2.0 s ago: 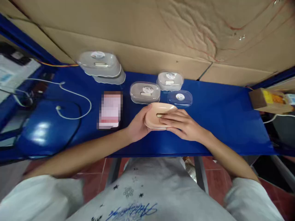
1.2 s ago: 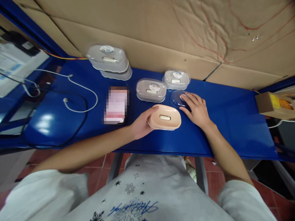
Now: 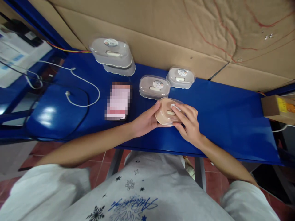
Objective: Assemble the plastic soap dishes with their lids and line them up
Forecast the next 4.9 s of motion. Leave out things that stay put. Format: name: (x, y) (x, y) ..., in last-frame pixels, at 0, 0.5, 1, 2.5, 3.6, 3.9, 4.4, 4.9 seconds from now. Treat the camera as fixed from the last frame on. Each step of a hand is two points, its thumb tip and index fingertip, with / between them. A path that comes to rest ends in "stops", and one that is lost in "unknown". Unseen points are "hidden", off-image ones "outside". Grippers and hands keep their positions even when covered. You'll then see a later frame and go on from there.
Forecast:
peach soap dish: (168, 114) (170, 116) (171, 115) (172, 110) (187, 85) stops
clear lid with sticker: (171, 110) (174, 110) (175, 109) (174, 105) (188, 82) stops
gray slotted soap dish shell: (181, 79) (181, 79) (181, 79) (181, 79) (188, 81) (209, 93) (182, 123) (179, 106)
clear lid with sticker: (181, 76) (181, 76) (181, 76) (181, 76) (189, 78) (211, 90) (183, 121) (180, 104)
left hand: (160, 100)/(175, 105) (169, 116)/(173, 105) (168, 118)/(171, 105) (166, 109)/(169, 99) (169, 117)/(174, 115) (171, 120)/(176, 118) (164, 110)/(164, 110) (159, 103)/(163, 104)
right hand: (174, 123)/(174, 106) (180, 120)/(176, 105) (180, 123)/(180, 106) (173, 122)/(180, 105) (188, 85)/(188, 75) (208, 99)/(212, 86) (183, 135)/(183, 120) (177, 115)/(179, 100)

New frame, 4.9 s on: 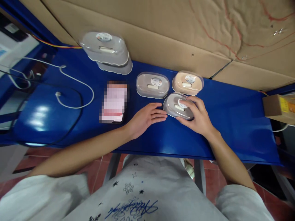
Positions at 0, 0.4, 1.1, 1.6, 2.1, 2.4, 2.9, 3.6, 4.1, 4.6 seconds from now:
gray slotted soap dish shell: (178, 107) (179, 109) (178, 112) (166, 122) (151, 133) (156, 135) (173, 118) (189, 103) stops
clear lid with sticker: (180, 104) (179, 107) (179, 109) (173, 109) (152, 95) stops
cream soap dish tray: hidden hidden hidden (166, 122) (151, 134) (157, 134) (159, 132) (152, 126) (152, 124) (147, 132)
left hand: (157, 104)/(162, 105) (154, 98)/(160, 96) (159, 106)/(163, 102) (151, 107)/(165, 112) (134, 125)/(145, 124) (138, 121)/(154, 122) (144, 122)/(159, 121) (148, 129)/(140, 111) (136, 136)/(140, 138) (123, 121)/(146, 124)
right hand: (177, 117)/(179, 101) (176, 119)/(179, 104) (176, 123)/(178, 107) (179, 122)/(174, 103) (156, 107)/(151, 93) (156, 155)/(150, 129) (176, 135)/(172, 113) (189, 114)/(185, 102) (164, 139)/(157, 127) (163, 146)/(157, 143)

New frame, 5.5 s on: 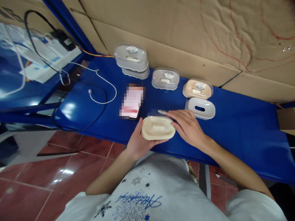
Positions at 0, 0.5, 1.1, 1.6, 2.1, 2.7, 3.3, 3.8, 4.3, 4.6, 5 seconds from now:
clear lid with sticker: (162, 115) (159, 127) (157, 126) (158, 126) (158, 127) (157, 126) (161, 126) (163, 126) (164, 126) (164, 126) (161, 127)
cream soap dish tray: (158, 128) (158, 129) (158, 129) (158, 129) (159, 129) (158, 128) (162, 131) (163, 130) (164, 130) (164, 130) (161, 129)
left hand: (143, 118)/(161, 118) (145, 119)/(161, 119) (141, 117)/(160, 116) (144, 117)/(162, 118) (142, 117)/(159, 115) (142, 117)/(160, 117) (145, 118)/(158, 115) (147, 118)/(159, 116) (148, 118)/(158, 116) (148, 118)/(158, 115) (145, 117)/(156, 112)
right hand: (171, 123)/(165, 114) (167, 138)/(161, 134) (166, 140)/(164, 128) (167, 140)/(166, 126) (166, 141)/(164, 129) (165, 142)/(161, 129) (174, 137)/(170, 127) (170, 148)/(170, 125) (174, 140)/(174, 126) (174, 140)/(175, 127) (170, 143)/(167, 129)

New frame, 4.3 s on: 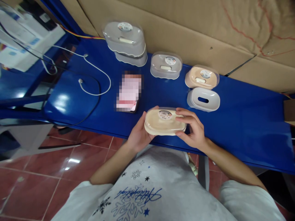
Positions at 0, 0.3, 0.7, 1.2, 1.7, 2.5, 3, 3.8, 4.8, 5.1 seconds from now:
gray slotted soap dish shell: (203, 99) (203, 99) (203, 99) (203, 99) (203, 99) (209, 100) (174, 127) (136, 139) (154, 130) (161, 127)
clear lid with sticker: (165, 119) (166, 119) (162, 120) (163, 121) (176, 105) (176, 96) stops
cream soap dish tray: (165, 123) (165, 123) (162, 123) (162, 123) (159, 125) (165, 117) (171, 113) (174, 115) (161, 123) (160, 120)
left hand: (147, 110)/(159, 108) (147, 110)/(158, 107) (145, 109)/(157, 104) (145, 109)/(160, 107) (142, 111)/(155, 109) (163, 126)/(159, 107) (150, 134)/(152, 113) (111, 133)/(126, 122) (146, 112)/(156, 110) (139, 108)/(154, 109)
right hand: (176, 134)/(176, 119) (176, 134)/(178, 121) (172, 137)/(169, 122) (169, 137)/(165, 128) (178, 118)/(179, 103) (204, 108)/(204, 96) (175, 139)/(164, 138) (175, 129)/(172, 120) (168, 137)/(160, 127) (187, 120)/(183, 101)

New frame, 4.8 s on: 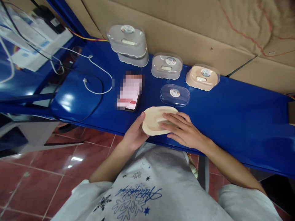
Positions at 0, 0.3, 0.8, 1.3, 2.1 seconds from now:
gray slotted soap dish shell: (153, 128) (160, 125) (161, 128) (136, 123) (169, 123)
cream soap dish tray: (160, 121) (160, 119) (162, 117) (172, 113) (167, 124)
left hand: (145, 110)/(156, 109) (139, 107)/(154, 108) (142, 106)/(159, 107) (109, 117)/(126, 106) (154, 122)/(154, 108)
right hand: (167, 136)/(159, 126) (185, 119)/(182, 100) (177, 127)/(168, 119) (179, 127)/(174, 118) (170, 137)/(168, 120)

